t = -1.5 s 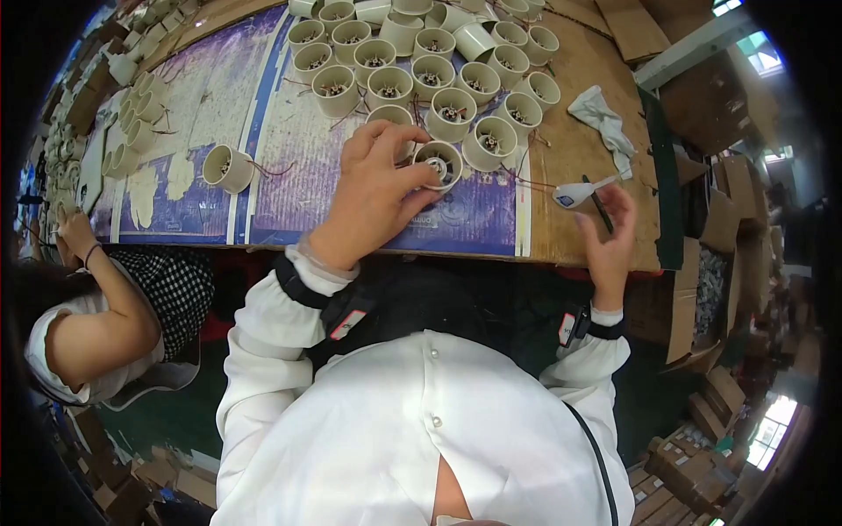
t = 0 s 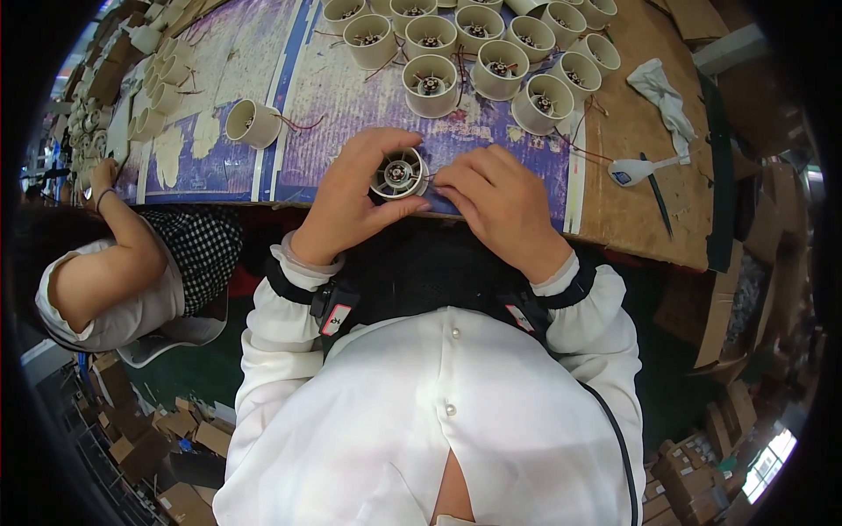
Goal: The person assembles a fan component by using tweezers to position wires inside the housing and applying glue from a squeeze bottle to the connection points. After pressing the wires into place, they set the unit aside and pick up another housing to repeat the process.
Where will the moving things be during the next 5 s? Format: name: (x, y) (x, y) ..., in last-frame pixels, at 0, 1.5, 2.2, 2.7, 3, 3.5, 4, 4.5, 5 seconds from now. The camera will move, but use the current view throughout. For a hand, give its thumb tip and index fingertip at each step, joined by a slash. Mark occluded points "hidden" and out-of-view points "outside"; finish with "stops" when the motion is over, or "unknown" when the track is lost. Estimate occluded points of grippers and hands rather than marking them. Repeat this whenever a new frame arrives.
cream cylindrical fan housing with wires: (397, 175) (400, 171) (407, 171) (416, 169) (410, 164) (393, 170) (399, 165) (417, 164) (423, 163)
black tweezers: (657, 195) (657, 195) (657, 195) (657, 195) (657, 195) (657, 195) (657, 195) (674, 202) (712, 277)
left hand: (420, 205)/(417, 142) (418, 188)/(419, 139) (419, 186)/(421, 138) (429, 188)/(428, 138) (422, 183)/(420, 131) (412, 178)/(404, 132) (417, 175)/(406, 131) (433, 177)/(423, 131) (432, 178)/(422, 131)
right hand: (449, 193)/(443, 178) (447, 188)/(440, 176) (455, 205)/(437, 185) (467, 205)/(445, 185) (462, 202)/(447, 180) (450, 209)/(440, 185) (657, 216)/(657, 208) (679, 226)/(681, 215) (683, 259)/(683, 253)

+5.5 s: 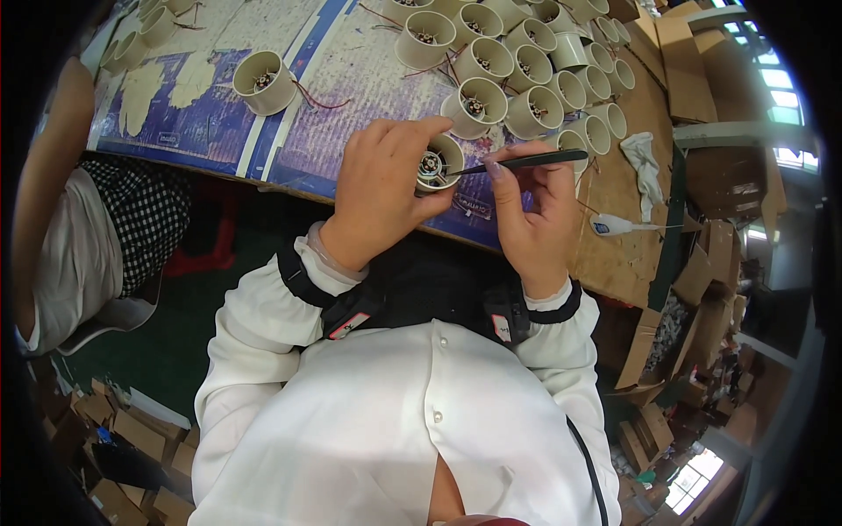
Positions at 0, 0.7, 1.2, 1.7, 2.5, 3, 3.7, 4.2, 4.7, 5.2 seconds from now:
black tweezers: (520, 162) (514, 161) (500, 150) (506, 151) (512, 155) (505, 158) stops
right hand: (492, 172)/(505, 153) (480, 167)/(494, 146) (465, 162)/(472, 150) (467, 162)/(476, 144) (472, 164)/(481, 148) (469, 166)/(476, 151) stops

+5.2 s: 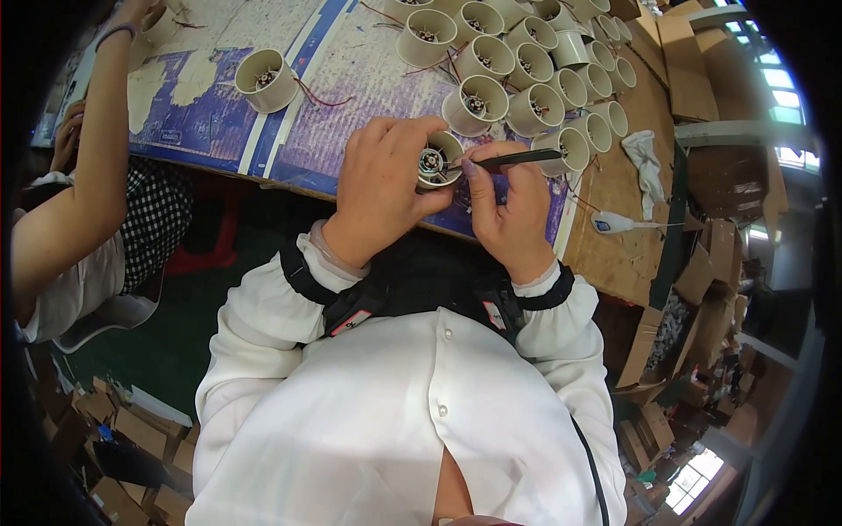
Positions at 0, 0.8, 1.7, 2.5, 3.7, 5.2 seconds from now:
cream cylindrical fan housing with wires: (438, 160) hidden (425, 154) (365, 134) (381, 141) (390, 143)
black tweezers: (505, 160) (493, 158) (530, 173) (594, 237) stops
white glue squeeze bottle: (612, 222) (612, 222) (612, 222) (600, 213) hidden (500, 215)
right hand: (470, 164)/(472, 155) (463, 167)/(465, 155) (493, 175)/(499, 159) (591, 222)/(605, 205) unknown

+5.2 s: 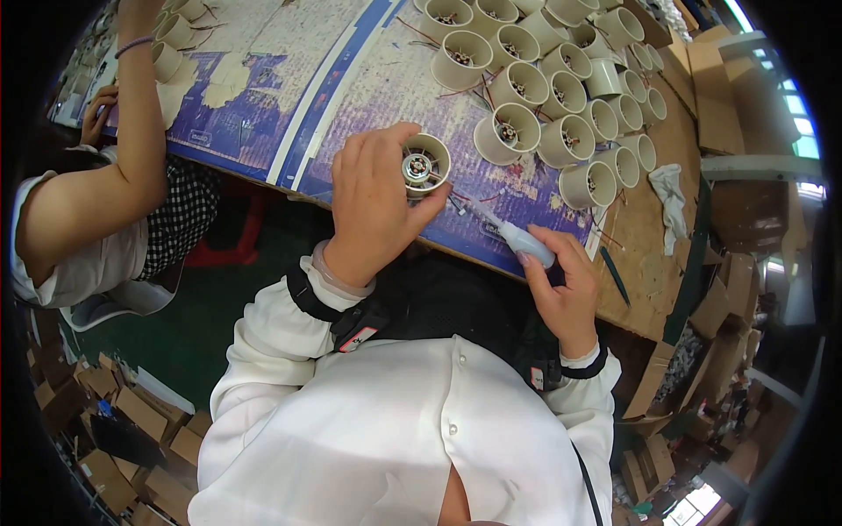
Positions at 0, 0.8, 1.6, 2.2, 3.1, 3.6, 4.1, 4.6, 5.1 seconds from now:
cream cylindrical fan housing with wires: (422, 164) (432, 164) (432, 164) (432, 164) (419, 162) (292, 84) (303, 85) stops
cream cylindrical fan housing with wires: (507, 133) (507, 133) (507, 133) (507, 133) (507, 133) (507, 133) (506, 133) (447, 185) (409, 188)
white glue squeeze bottle: (525, 243) (542, 239) (548, 239) (596, 259) (648, 284) (656, 258) (664, 270) stops
right hand: (527, 257)/(533, 230) (548, 254)/(557, 224) (552, 258)/(567, 219) unknown

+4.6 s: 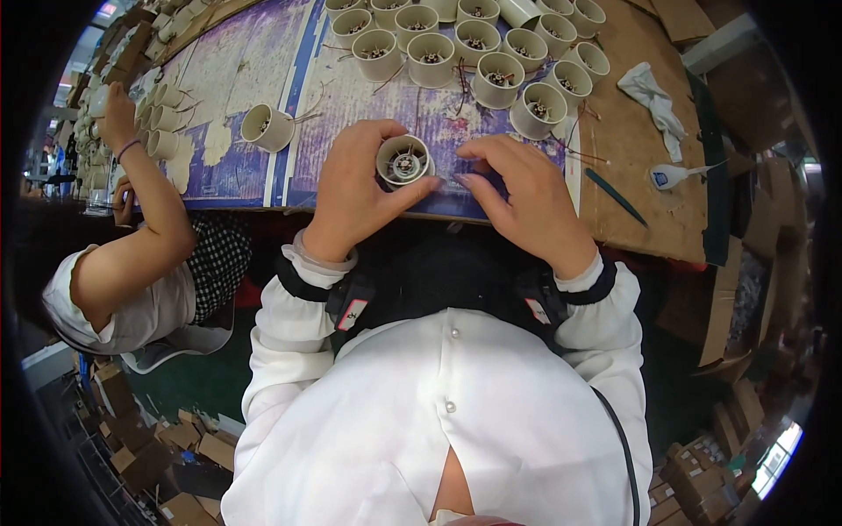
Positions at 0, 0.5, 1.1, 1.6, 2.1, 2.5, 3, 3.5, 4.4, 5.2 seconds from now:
cream cylindrical fan housing with wires: (404, 163) (374, 177) (372, 176) (381, 177) (385, 174) (378, 163) (358, 145) (368, 145) (374, 160) (378, 155)
left hand: (429, 193)/(400, 139) (393, 205)/(380, 146) (390, 198)/(383, 148) (398, 194)/(394, 144) (403, 191)/(398, 143) (398, 172)/(388, 131) (360, 126)/(368, 109) (372, 127)/(381, 110) (394, 169)/(385, 128) (398, 161)/(388, 123)
right hand: (472, 178)/(469, 155) (426, 192)/(423, 173) (416, 187)/(415, 181) (424, 190)/(419, 178) (437, 192)/(422, 182) (435, 180)/(424, 169) (440, 165)/(446, 140) (420, 146)/(431, 127) (416, 179)/(417, 167) (560, 185)/(559, 172)

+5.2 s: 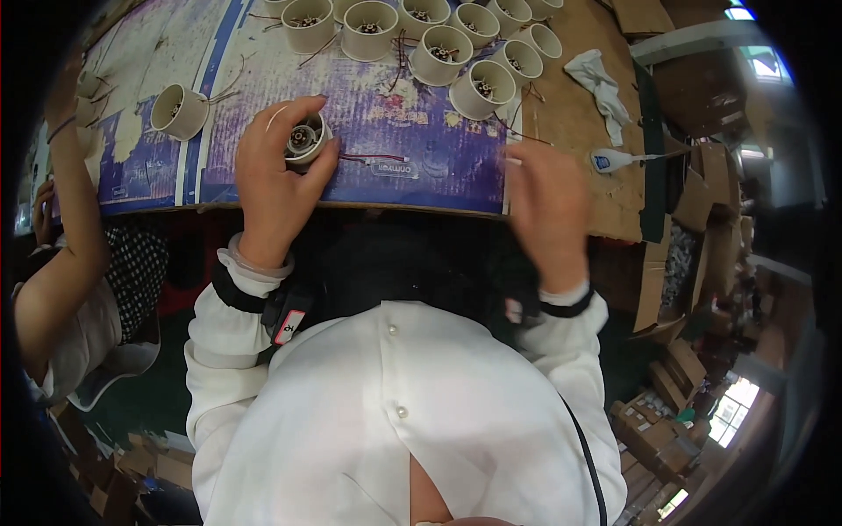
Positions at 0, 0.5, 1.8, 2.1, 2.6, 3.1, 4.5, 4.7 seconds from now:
cream cylindrical fan housing with wires: (303, 138) (315, 135) (327, 133) (327, 134) (327, 133) (327, 133) hidden (328, 132)
black tweezers: (565, 174) (568, 169) (384, 97) (382, 96) (381, 95) (377, 99) (373, 105) hidden
left hand: (325, 143)/(316, 101) (342, 146)/(290, 81) (346, 152)/(321, 96) (346, 152)/(322, 97) (347, 151)/(320, 97) (347, 151)/(316, 101) unknown
right hand: (503, 168)/(503, 155) (550, 176)/(549, 159) (359, 121)/(356, 107) (355, 121)/(351, 105) (354, 118)/(354, 102) (350, 119)/(350, 107) (346, 124)/(346, 113) unknown

